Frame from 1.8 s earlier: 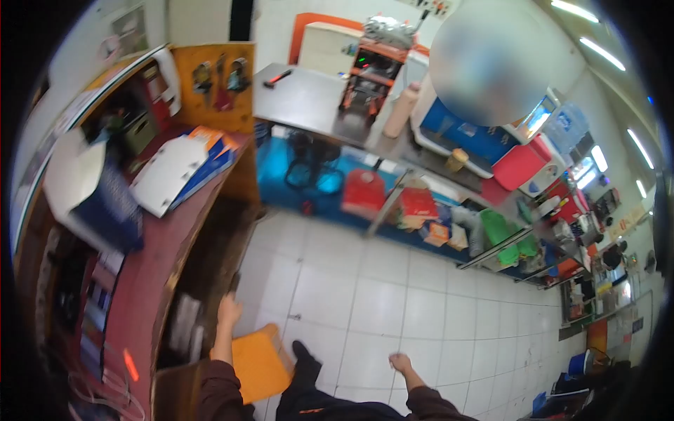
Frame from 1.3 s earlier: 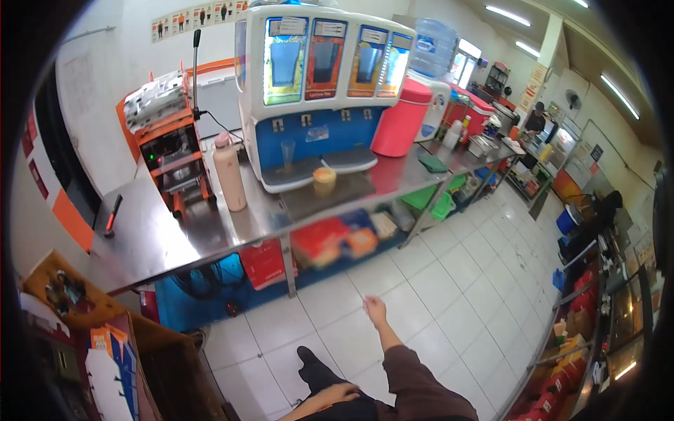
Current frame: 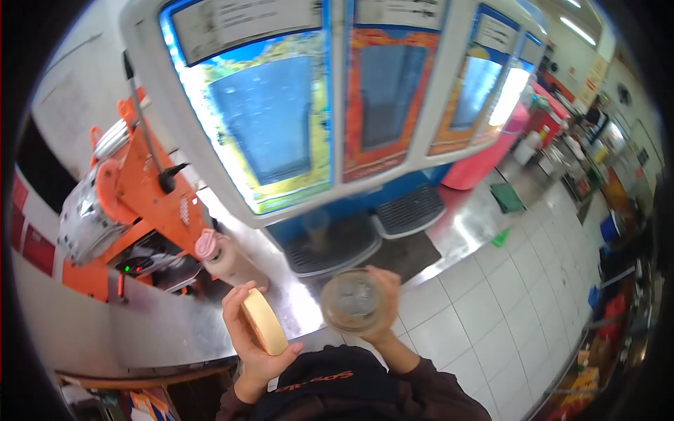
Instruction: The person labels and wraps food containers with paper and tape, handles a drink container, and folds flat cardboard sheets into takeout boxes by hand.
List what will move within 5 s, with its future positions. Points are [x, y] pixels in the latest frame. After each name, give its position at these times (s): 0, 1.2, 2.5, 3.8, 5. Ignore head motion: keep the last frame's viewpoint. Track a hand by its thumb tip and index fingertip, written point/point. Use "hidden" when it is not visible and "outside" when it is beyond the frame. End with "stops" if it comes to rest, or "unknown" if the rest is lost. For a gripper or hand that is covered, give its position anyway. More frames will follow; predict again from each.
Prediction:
clear drink jar: [355, 301] [318, 344] hidden hidden hidden
cream jar lid: [264, 321] [227, 316] hidden hidden hidden
left hand: [305, 343]/[243, 289] [220, 357]/[167, 299] [186, 395]/[180, 395] outside outside
right hand: [333, 315]/[372, 273] [245, 376]/[247, 389] [289, 339]/[301, 324] outside outside

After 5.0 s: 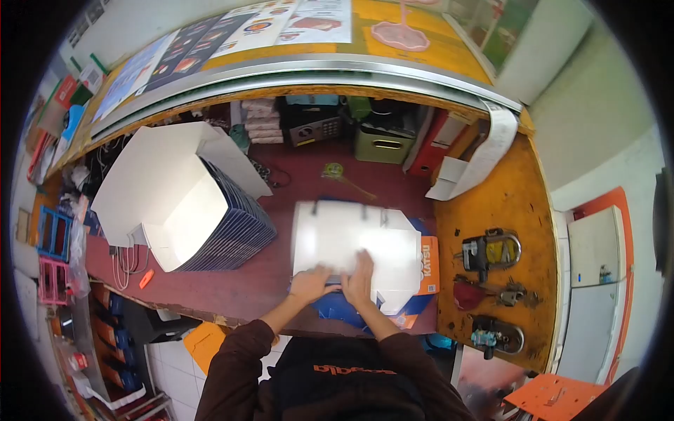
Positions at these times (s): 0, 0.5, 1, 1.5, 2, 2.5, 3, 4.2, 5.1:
bundle of flat cardboard box blanks: [356, 253] [352, 245] [354, 246] [357, 232] [355, 250] [336, 250] [315, 287] [320, 316] [368, 280]
left hand: [339, 287]/[328, 269] [336, 281]/[324, 278] [340, 271]/[320, 276] [338, 280]/[322, 278] [329, 299]/[326, 282] [325, 285]/[320, 262] [351, 306]/[346, 297] [309, 307]/[313, 285] [294, 257]/[294, 247]
right hand: [343, 270]/[357, 251] [352, 279]/[363, 275] [371, 287]/[392, 262] [380, 270]/[386, 268] [397, 269]/[406, 254] [391, 269]/[398, 251] [391, 298]/[400, 288] [346, 302]/[342, 290] [395, 300]/[403, 284]

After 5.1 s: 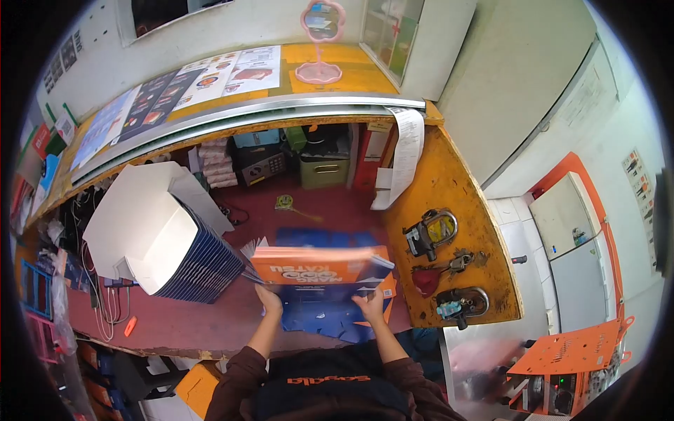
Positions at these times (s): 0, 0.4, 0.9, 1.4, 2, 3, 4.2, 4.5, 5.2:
bundle of flat cardboard box blanks: [319, 272] [304, 243] [305, 280] [302, 280] [301, 285] [302, 284] [311, 274] [311, 280] [314, 272]
left hand: [261, 281]/[260, 273] [253, 250]/[264, 245] [304, 325]/[301, 309] [309, 310]/[304, 310] [327, 303]/[311, 304] [309, 291]/[304, 281] [293, 279]/[282, 260] [287, 290]/[283, 277] [285, 280]/[277, 268]
right hand: [354, 294]/[359, 280] [345, 281]/[354, 273] [321, 315]/[325, 309] [311, 300]/[314, 291] [337, 291]/[348, 278] [340, 305]/[348, 285] [327, 317]/[331, 311] [326, 322]/[331, 316] [327, 316]/[331, 311]

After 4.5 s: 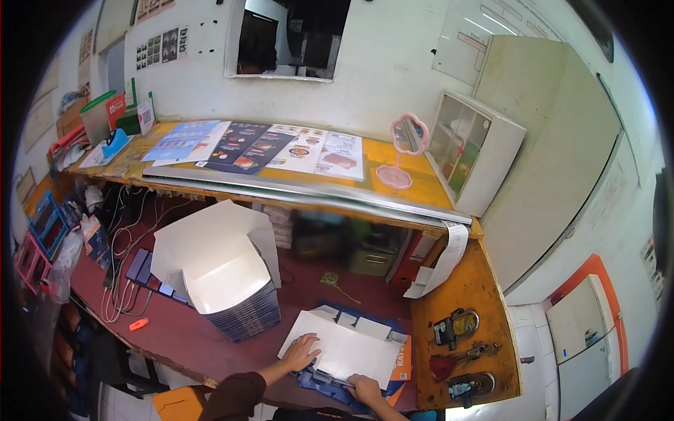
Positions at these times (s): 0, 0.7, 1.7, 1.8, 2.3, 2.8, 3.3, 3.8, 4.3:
bundle of flat cardboard box blanks: [342, 348] [346, 342] [357, 340] [357, 341] [364, 352] [356, 349] [350, 347] [352, 346] [343, 358]
left hand: [319, 351]/[318, 340] [318, 343]/[314, 331] [321, 351]/[324, 343] [313, 351]/[319, 338] [327, 352]/[328, 334] [320, 374]/[317, 369] [327, 387]/[316, 379] [334, 373]/[331, 364] [334, 372]/[326, 374]
right hand: [345, 387]/[350, 383] [348, 382]/[352, 378] [401, 367]/[404, 347] [405, 360]/[412, 343] [392, 361]/[400, 348] [381, 387]/[389, 381] [335, 387]/[353, 392] [341, 366]/[345, 356] [384, 383]/[373, 374]

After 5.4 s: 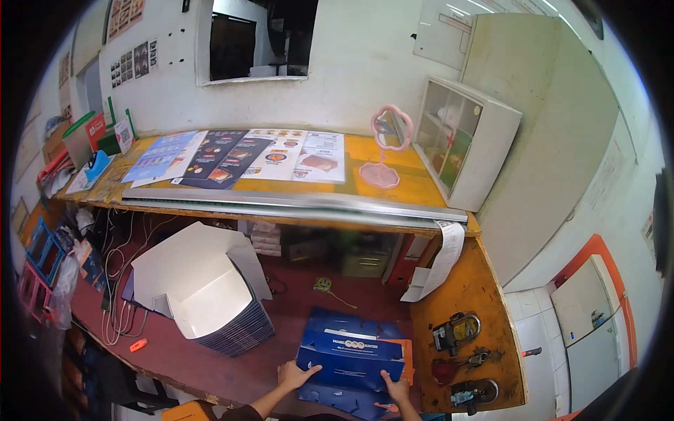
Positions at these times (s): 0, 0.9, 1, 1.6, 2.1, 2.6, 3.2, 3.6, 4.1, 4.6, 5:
bundle of flat cardboard box blanks: [351, 358] [349, 351] [357, 343] [349, 338] [350, 332] [339, 348] [351, 374] [331, 378] [328, 382] [337, 375] [335, 371]
left hand: [321, 369]/[305, 365] [314, 346]/[302, 331] [316, 349]/[308, 325] [321, 354]/[323, 325] [323, 353]/[317, 341] [314, 358]/[294, 365] [316, 322]/[323, 327] [317, 389]/[318, 364] [319, 401]/[330, 379] [337, 400]/[341, 380] [329, 396]/[331, 378]
right hand: [383, 373]/[389, 377] [378, 374]/[382, 366] [384, 368]/[387, 365] [382, 374]/[385, 372] [386, 370]/[386, 369] [368, 372]/[380, 371] [357, 400]/[358, 394] [391, 380]/[408, 369] [387, 385]/[404, 367] [384, 383]/[401, 365] [382, 379]/[395, 367]

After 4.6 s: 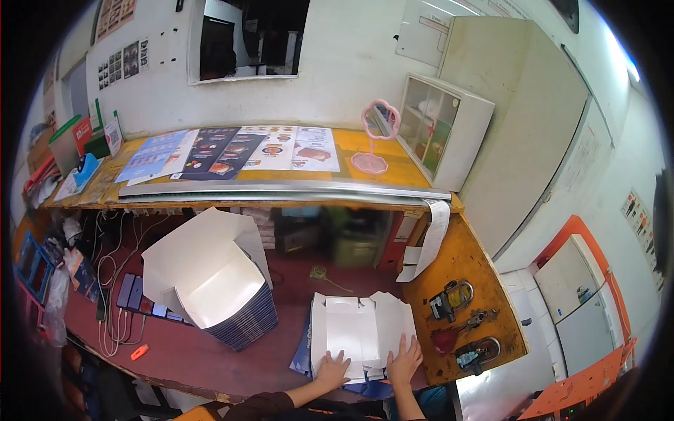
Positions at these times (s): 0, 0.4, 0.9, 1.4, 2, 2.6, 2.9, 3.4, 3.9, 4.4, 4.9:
bundle of flat cardboard box blanks: [360, 335] [357, 333] [378, 351] stops
blue and orange takeout box: hidden hidden [349, 294] [350, 305] [352, 315] [403, 313] [403, 328] [362, 325] [381, 324] [409, 325] [360, 316]
left hand: [347, 380]/[349, 359] [339, 377]/[338, 359] [333, 343]/[329, 339] [361, 337]/[359, 327] [335, 335]/[354, 316] [365, 351]/[359, 348] [332, 325]/[353, 325] [346, 359]/[363, 355] [363, 342]/[366, 338] [353, 365]/[349, 349] [350, 338]/[351, 332]
right hand: [392, 355]/[406, 335] [389, 352]/[399, 339] [380, 341]/[369, 350] [423, 344]/[417, 345] [411, 350]/[410, 340] [382, 365]/[408, 344] [364, 366]/[369, 354] [413, 344]/[410, 332] [412, 339]/[416, 326] [422, 334]/[433, 323] [413, 335]/[413, 325]

